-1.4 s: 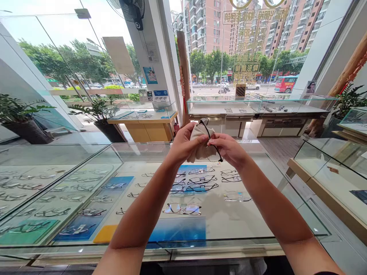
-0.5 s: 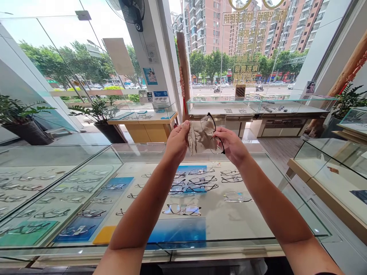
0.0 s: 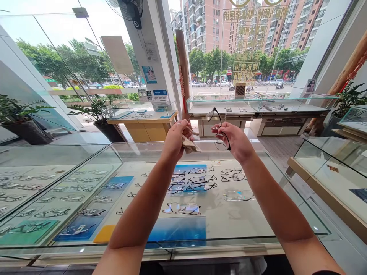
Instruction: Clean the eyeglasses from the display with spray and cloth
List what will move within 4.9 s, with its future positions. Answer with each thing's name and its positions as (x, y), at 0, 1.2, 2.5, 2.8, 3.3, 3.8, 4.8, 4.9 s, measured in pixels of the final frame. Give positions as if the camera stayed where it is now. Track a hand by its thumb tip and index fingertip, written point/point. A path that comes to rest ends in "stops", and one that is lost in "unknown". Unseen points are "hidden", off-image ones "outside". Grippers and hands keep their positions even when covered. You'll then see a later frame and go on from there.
black-framed eyeglasses: (218, 129) (214, 126) (207, 119) (208, 119) (208, 121) (207, 121) (206, 119) (206, 119)
beige cleaning cloth: (189, 144) (184, 132) (178, 130) (179, 130) (181, 130) (180, 131) (176, 129) (175, 129)
left hand: (190, 118)/(187, 127) (208, 137)/(193, 114) (197, 125)/(187, 112) (199, 126)/(188, 115) (200, 126)/(188, 116) (201, 127)/(188, 116) (197, 126)/(186, 114) (197, 125)/(185, 114)
right hand: (219, 129)/(221, 132) (238, 118)/(233, 119) (221, 125)/(227, 113) (222, 125)/(226, 112) (221, 127)/(226, 115) (219, 127)/(225, 117) (218, 125)/(224, 114) (218, 125)/(223, 113)

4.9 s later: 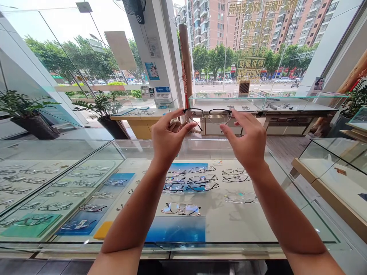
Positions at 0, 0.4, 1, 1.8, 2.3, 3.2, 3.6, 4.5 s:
beige cleaning cloth: (175, 126) (173, 125) (174, 125) (178, 128) (177, 130) (176, 131) (178, 134) (181, 133)
left hand: (198, 123)/(186, 110) (196, 123)/(185, 112) (197, 123)/(184, 109) (199, 124)/(187, 109) (199, 124)/(186, 109) (197, 122)/(176, 105) (199, 126)/(178, 109) (203, 127)/(183, 110)
right hand: (221, 123)/(226, 111) (220, 123)/(226, 111) (222, 123)/(227, 109) (224, 124)/(228, 109) (223, 125)/(228, 110) (224, 124)/(228, 106) (235, 116)/(232, 107) (238, 115)/(235, 110)

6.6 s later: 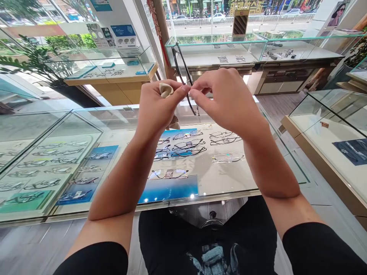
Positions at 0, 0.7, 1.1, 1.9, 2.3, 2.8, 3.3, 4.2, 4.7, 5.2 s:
black-framed eyeglasses: (186, 79) (230, 137) (230, 138) (228, 136) (228, 135) (221, 112) (181, 66) (181, 68) (191, 73) (184, 67)
beige cleaning cloth: (166, 92) (233, 140) (233, 140) (231, 135) (229, 133) (222, 103) hidden hidden hidden hidden
left hand: (192, 84)/(186, 94) (223, 142)/(222, 144) (223, 144)/(221, 146) (219, 137)/(218, 139) (218, 136)/(219, 139) (218, 113)/(214, 116) (183, 73)/(176, 82) (179, 77)/(176, 86) (189, 82)/(182, 93) (181, 72)/(176, 86)
right hand: (189, 91)/(199, 106) (326, 5)/(302, 60) (325, 5)/(305, 63) (311, 9)/(291, 66) (296, 14)/(284, 72) (257, 38)/(268, 92) (190, 88)/(198, 101) (231, 55)/(228, 59) (197, 69)/(215, 32) (213, 76)/(211, 42)

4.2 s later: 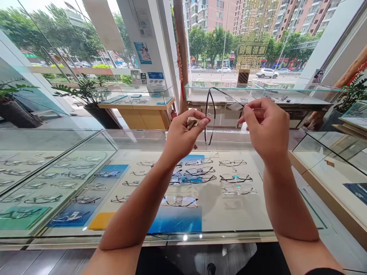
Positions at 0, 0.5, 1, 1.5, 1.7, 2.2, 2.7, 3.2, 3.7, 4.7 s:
black-framed eyeglasses: (211, 115) (217, 118) (213, 114) (197, 105) (213, 114) (216, 117) (219, 117) (224, 116) stops
beige cleaning cloth: (192, 123) (197, 127) (193, 124) (182, 120) (195, 125) (201, 133) (204, 137) (193, 137) (189, 147) (189, 147)
small spray bottle: (169, 140) (169, 140) (169, 140) (169, 140) (169, 140) (169, 140) (169, 140) (170, 142) (172, 145) (177, 120)
left hand: (209, 120)/(206, 125) (216, 124)/(210, 130) (213, 118)/(206, 125) (199, 108)/(193, 117) (215, 119)/(207, 124) (219, 121)/(209, 127) (212, 127)/(209, 122) (192, 135)/(194, 129) (177, 133)/(178, 130) (171, 113)/(171, 115)
right hand: (246, 110)/(244, 111) (222, 116)/(236, 96) (232, 120)/(232, 100) (226, 124)/(228, 128) (214, 126)/(213, 122) (207, 129)/(203, 129) (211, 129)/(207, 128) (218, 128)/(211, 126) (218, 129)/(212, 128) (218, 129)/(212, 129)

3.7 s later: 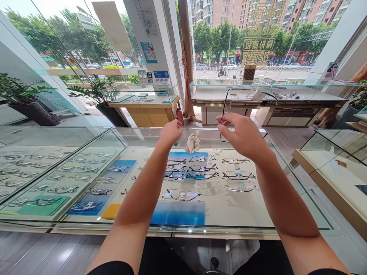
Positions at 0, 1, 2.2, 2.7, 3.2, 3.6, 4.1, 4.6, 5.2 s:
black-framed eyeglasses: (227, 112) (226, 112) (219, 116) (212, 119) (221, 114) (226, 111) (240, 130) (241, 134) (241, 134)
small spray bottle: (176, 142) (181, 118) (185, 117) (195, 123) (201, 127) (181, 116) (171, 132) (172, 141) (170, 139)
left hand: (181, 131)/(182, 127) (175, 111)/(175, 113) (177, 95)/(201, 118) (199, 106)/(201, 125) (210, 118)/(206, 133) (188, 108)/(188, 116) (179, 135)/(175, 131) (178, 139)/(167, 127) (196, 142)/(192, 141)
right hand: (220, 126)/(214, 125) (220, 126)/(215, 126) (215, 122)/(208, 128) (209, 126)/(203, 133) (218, 114)/(213, 118) (224, 110)/(218, 114) (238, 130)/(231, 131) (238, 134)/(232, 136) (238, 134)/(232, 136)

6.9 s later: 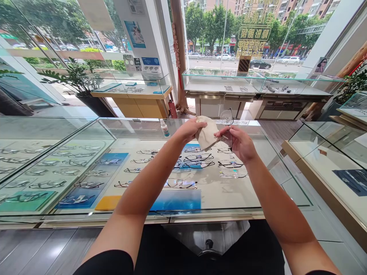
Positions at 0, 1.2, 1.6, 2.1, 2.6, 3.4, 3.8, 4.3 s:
black-framed eyeglasses: (226, 126) (235, 126) (234, 127) (230, 129) (229, 129) (234, 127) (235, 125) (234, 123)
beige cleaning cloth: (207, 133) (218, 136) (216, 137) (211, 134) (211, 135) (219, 137) (222, 138) (223, 141)
left hand: (208, 125)/(209, 123) (214, 126)/(217, 135) (218, 122)/(212, 131) (214, 116)/(212, 122) (217, 117)/(213, 125) (218, 122)/(213, 125) (225, 127)/(219, 129) (230, 130)/(225, 133)
right hand: (229, 129)/(221, 133) (235, 123)/(226, 125) (234, 124)/(227, 125) (229, 125)/(222, 128) (227, 126)/(220, 129) (231, 124)/(225, 124) stops

